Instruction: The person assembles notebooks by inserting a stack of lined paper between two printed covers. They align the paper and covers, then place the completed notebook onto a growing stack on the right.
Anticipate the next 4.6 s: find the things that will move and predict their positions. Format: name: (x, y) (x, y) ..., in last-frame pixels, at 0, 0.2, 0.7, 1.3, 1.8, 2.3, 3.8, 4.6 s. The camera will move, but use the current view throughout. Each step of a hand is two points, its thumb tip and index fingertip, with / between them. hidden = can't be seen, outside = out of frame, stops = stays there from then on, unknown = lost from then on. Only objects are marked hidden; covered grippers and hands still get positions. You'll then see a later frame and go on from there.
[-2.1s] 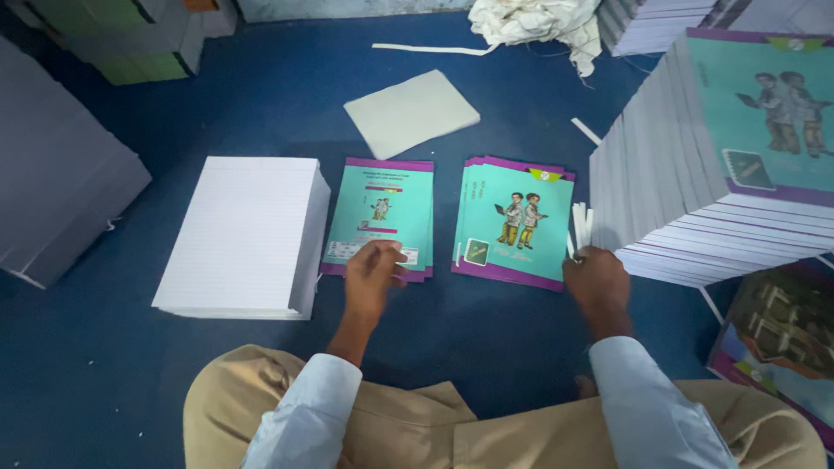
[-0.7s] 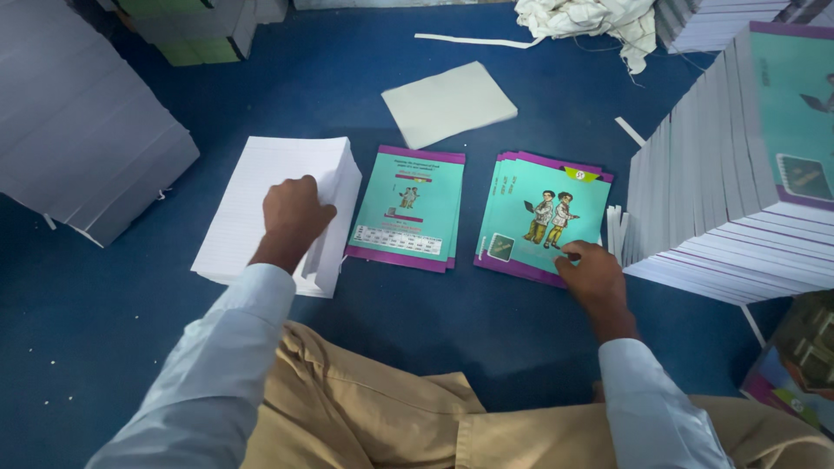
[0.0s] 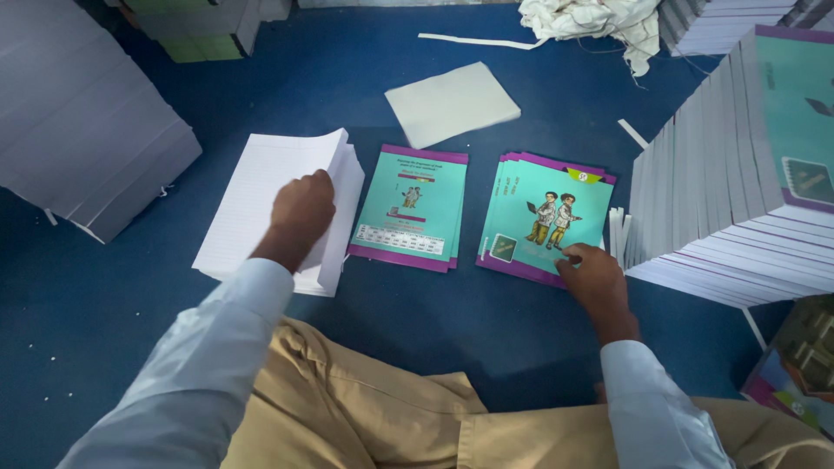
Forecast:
bundle of white lined paper: (274, 205) (276, 206) (273, 171) (414, 153) (478, 182) (465, 225) (455, 226) (454, 238)
left hand: (323, 195)/(316, 191) (328, 205)/(321, 189) (300, 173)/(288, 148) (385, 128)/(370, 112) (427, 173)/(430, 152) (413, 223)/(416, 216) (429, 240)/(421, 220) (431, 248)/(419, 231)
right hand: (557, 261)/(564, 251) (558, 261)/(565, 252) (556, 262)/(563, 250) (539, 240)/(544, 233) (521, 232)/(496, 228) (496, 262)/(497, 254) (565, 246)/(594, 259) (577, 266)/(617, 260)

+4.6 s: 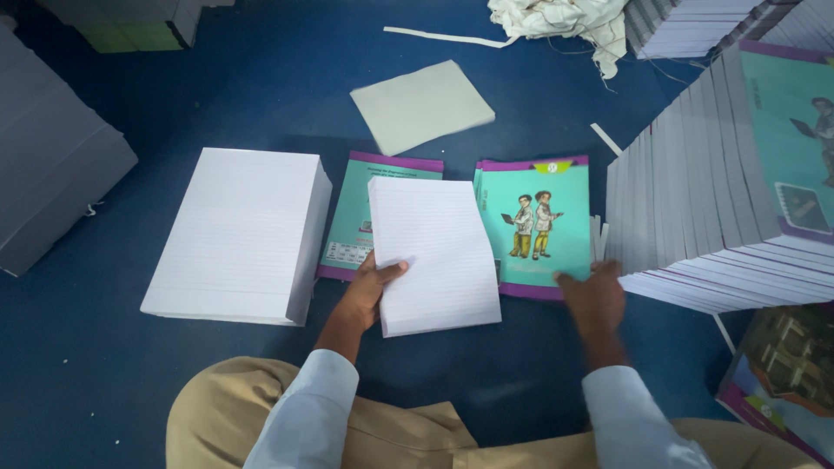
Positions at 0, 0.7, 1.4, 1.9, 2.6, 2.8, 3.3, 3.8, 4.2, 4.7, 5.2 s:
bundle of white lined paper: (434, 255) (434, 259) (438, 259) (438, 258) (437, 259) (438, 259) (438, 258) (443, 255) (466, 247) (475, 251) (511, 237)
teal front cover with two students: (533, 228) (526, 183) (456, 244) (443, 250) (440, 253) (441, 253) (439, 253) (444, 250) (468, 246) (475, 250) (514, 234)
left hand: (410, 267)/(395, 246) (412, 266)/(401, 244) (405, 252)/(398, 243) (403, 249)/(399, 241) (397, 249)/(398, 244) (396, 249)/(400, 244) (396, 251)/(399, 246) (418, 262)/(406, 233) (434, 263)/(428, 237) (439, 263)/(430, 231) (430, 261)/(421, 240)
right hand: (558, 276)/(595, 269) (569, 237)/(583, 204) (508, 275)/(522, 243) (490, 282)/(504, 253) (483, 290)/(499, 260) (483, 291)/(500, 261) (484, 290)/(502, 263) (483, 296)/(499, 266) (498, 268)/(504, 265) (504, 274)/(500, 256) (535, 265)/(531, 241)

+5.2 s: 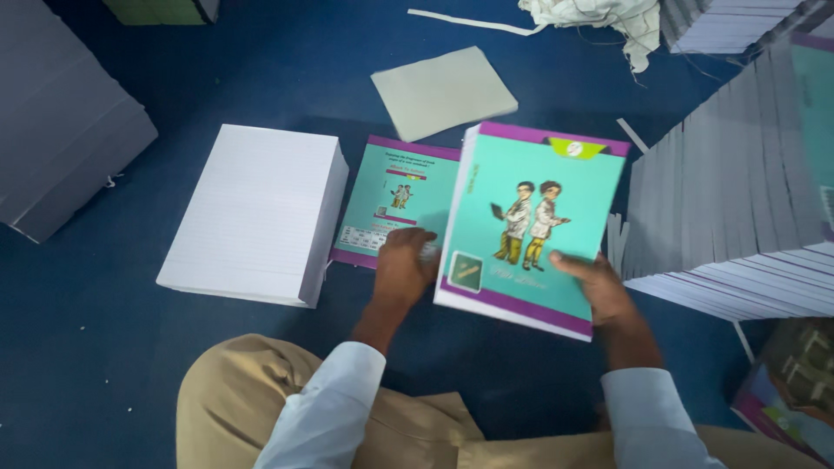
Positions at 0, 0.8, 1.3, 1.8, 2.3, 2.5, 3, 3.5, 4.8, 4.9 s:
bundle of white lined paper: (528, 231) (548, 223) (548, 222) (551, 222) (535, 236) (521, 247) (510, 256) (499, 264) (476, 248) (473, 253)
teal front cover with two students: (533, 227) (554, 218) (553, 217) (557, 217) (540, 230) (525, 242) (515, 249) (503, 259) (479, 246) (475, 250)
teal back cover with printed table: (397, 203) (400, 209) (400, 193) (421, 181) (446, 245) (443, 243) (442, 252) (441, 265) hidden hidden
left hand: (443, 251)/(435, 229) (443, 284)/(431, 276) (423, 228)/(423, 226) (351, 191)/(360, 199) (411, 264)/(399, 251) (422, 247)/(423, 241) (436, 255)/(442, 242) (451, 249)/(450, 251) (442, 245)/(438, 226) (438, 247)/(433, 233)
right hand: (551, 260)/(547, 236) (567, 252)/(567, 229) (569, 252)/(565, 228) (568, 252)/(572, 230) (554, 259)/(555, 237) (542, 266)/(546, 258) (535, 273)/(543, 271) (524, 278)/(531, 269) (502, 266)/(517, 245) (501, 266)/(514, 250)

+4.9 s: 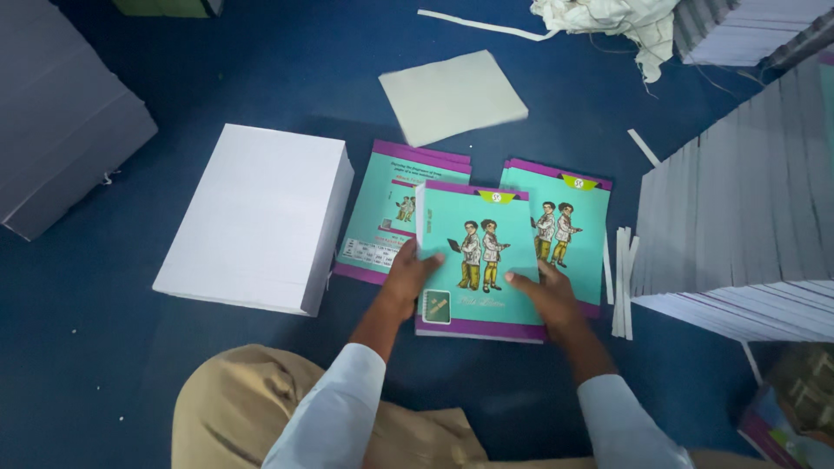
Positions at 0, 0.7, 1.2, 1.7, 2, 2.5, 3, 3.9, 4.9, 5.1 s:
clear plastic sheet: (452, 98) (452, 98) (452, 98) (452, 98) (454, 94) (448, 84) (500, 104) (481, 238) (479, 257) (480, 257)
left hand: (442, 256)/(437, 241) (442, 261)/(438, 246) (444, 264)/(437, 247) (445, 266)/(440, 250) (445, 267)/(440, 252) (446, 264)/(443, 249) (445, 265)/(440, 251) (439, 260)/(438, 248) (420, 239)/(434, 244) (435, 246)/(436, 247)
right hand: (506, 278)/(518, 261) (511, 210)/(535, 201) (475, 155)/(509, 132) (445, 135)/(497, 104) (439, 138)/(492, 106) (464, 117)/(485, 97) (500, 125)/(499, 128) (529, 247)/(536, 236) (508, 301)/(521, 268) (511, 295)/(526, 268)

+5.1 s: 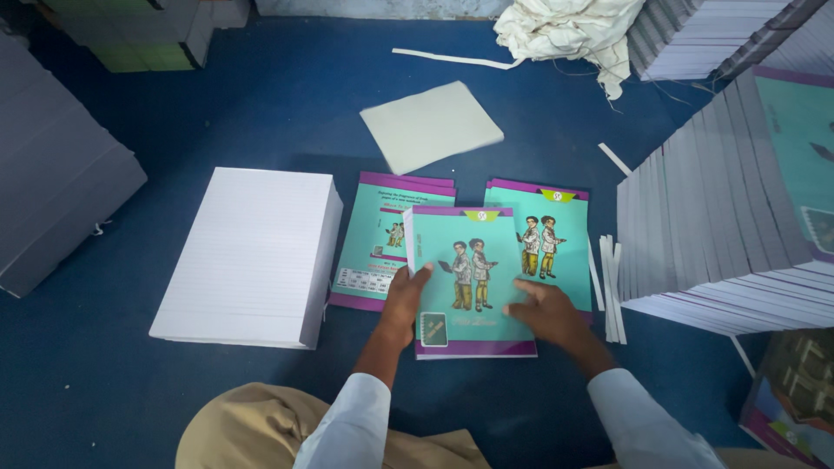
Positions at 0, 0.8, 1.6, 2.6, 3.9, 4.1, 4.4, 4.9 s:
bundle of white lined paper: (468, 283) (469, 281) (482, 264) (492, 225) (499, 224) (499, 222) (500, 225) (503, 219)
teal front cover with two students: (472, 280) (473, 280) (484, 264) (490, 236) (495, 235) stops
clear plastic sheet: (473, 275) (474, 276) (485, 262) (490, 237) (496, 236) stops
left hand: (429, 268)/(430, 269) (430, 271)/(431, 268) (450, 272)/(442, 250) (436, 251)/(421, 222) (445, 244)/(428, 222) stops
right hand: (507, 310)/(519, 282) (507, 310)/(520, 279) (516, 277)/(512, 261) (509, 251)/(521, 228) (513, 247)/(523, 227) (512, 249)/(520, 238) (513, 250)/(530, 219) (516, 244)/(533, 217)

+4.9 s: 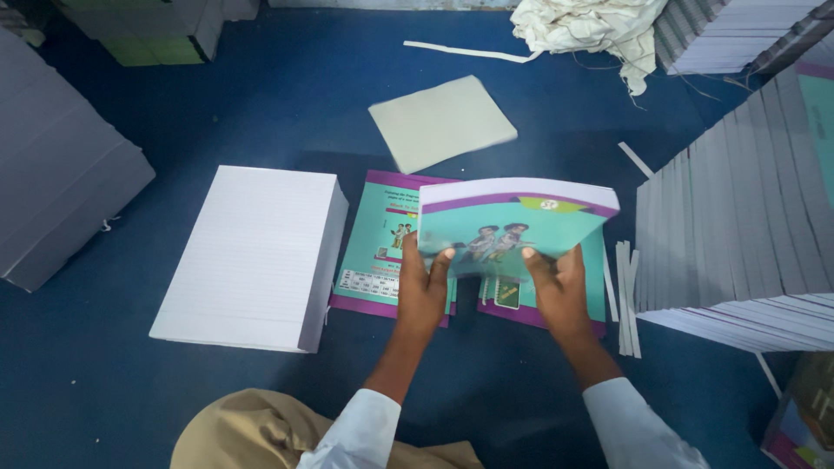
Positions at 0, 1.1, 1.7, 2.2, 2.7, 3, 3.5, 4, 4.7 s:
bundle of white lined paper: (512, 225) (483, 255) (467, 232) (469, 234) (489, 240) (510, 247) (507, 278) (507, 238) (498, 226)
teal front cover with two students: (507, 237) (483, 253) (467, 229) (469, 231) (489, 236) (510, 241) (507, 275) (502, 244) (493, 238)
clear plastic sheet: (507, 238) (483, 253) (467, 229) (469, 231) (489, 236) (510, 241) (507, 275) (502, 244) (493, 238)
left hand: (451, 250)/(433, 230) (449, 261)/(439, 244) (434, 251)/(422, 233) (439, 252)/(427, 234) (439, 256)/(424, 228) (348, 244)/(402, 227) (428, 263)/(421, 252) (426, 250)/(420, 233) (423, 252)/(403, 224)
right hand: (525, 252)/(545, 223) (512, 239)/(512, 225) (605, 250)/(538, 232) (513, 272)/(524, 249) (540, 265)/(545, 240) (577, 264)/(567, 248) (583, 286)/(555, 267) (557, 258)/(557, 243) (554, 260)/(567, 231)

